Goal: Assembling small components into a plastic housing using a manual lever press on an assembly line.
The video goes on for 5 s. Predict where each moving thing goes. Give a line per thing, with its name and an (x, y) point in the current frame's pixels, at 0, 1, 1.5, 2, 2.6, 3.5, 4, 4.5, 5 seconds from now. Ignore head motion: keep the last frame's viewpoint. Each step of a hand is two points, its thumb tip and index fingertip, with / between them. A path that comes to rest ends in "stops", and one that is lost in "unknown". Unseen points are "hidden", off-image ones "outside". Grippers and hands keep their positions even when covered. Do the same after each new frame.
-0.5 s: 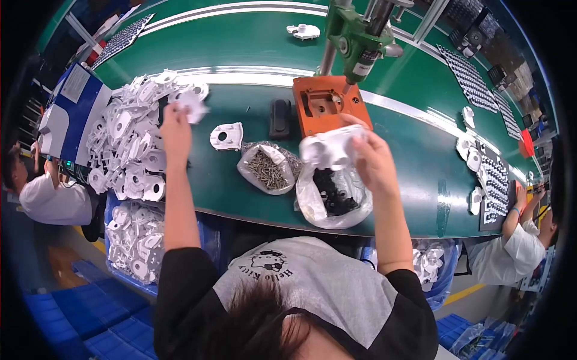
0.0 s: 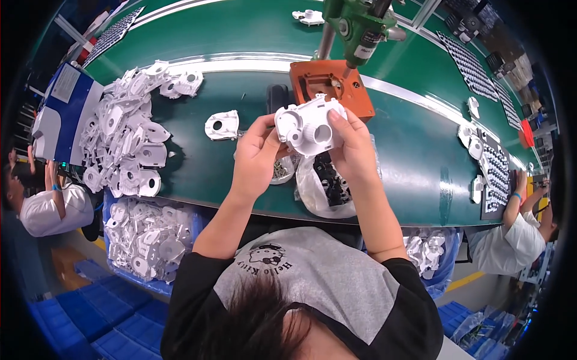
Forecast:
white plastic housing with cylindrical socket: (309, 126) (303, 138) (335, 117) (335, 121) (312, 123) (324, 81) (331, 88) stops
small black plastic component: hidden hidden hidden hidden hidden hidden hidden (335, 144) (348, 88)
left hand: (276, 126)/(287, 117) (276, 134)/(283, 124) (321, 150)/(315, 126) (326, 147)/(322, 135) (317, 151)/(305, 135) (313, 63)/(307, 66) (316, 78)/(317, 69) (318, 101)/(317, 94) (318, 101)/(327, 93)
right hand: (333, 110)/(321, 102) (324, 122)/(316, 122) (351, 113)/(337, 103) (349, 119)/(335, 112) (337, 123)/(324, 125) (354, 171)/(353, 161) (332, 152)/(335, 146) (337, 147)/(337, 135) (346, 80)/(350, 74)

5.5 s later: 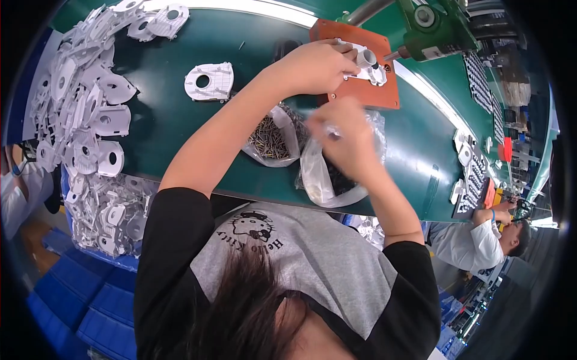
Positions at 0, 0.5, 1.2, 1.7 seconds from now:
left hand: (341, 72)/(357, 72) (342, 69)/(354, 66) (351, 103)/(357, 71) (350, 104)/(356, 71)
right hand: (312, 123)/(319, 118) (281, 137)/(280, 130) (384, 63)/(384, 62) (382, 67)/(384, 66)

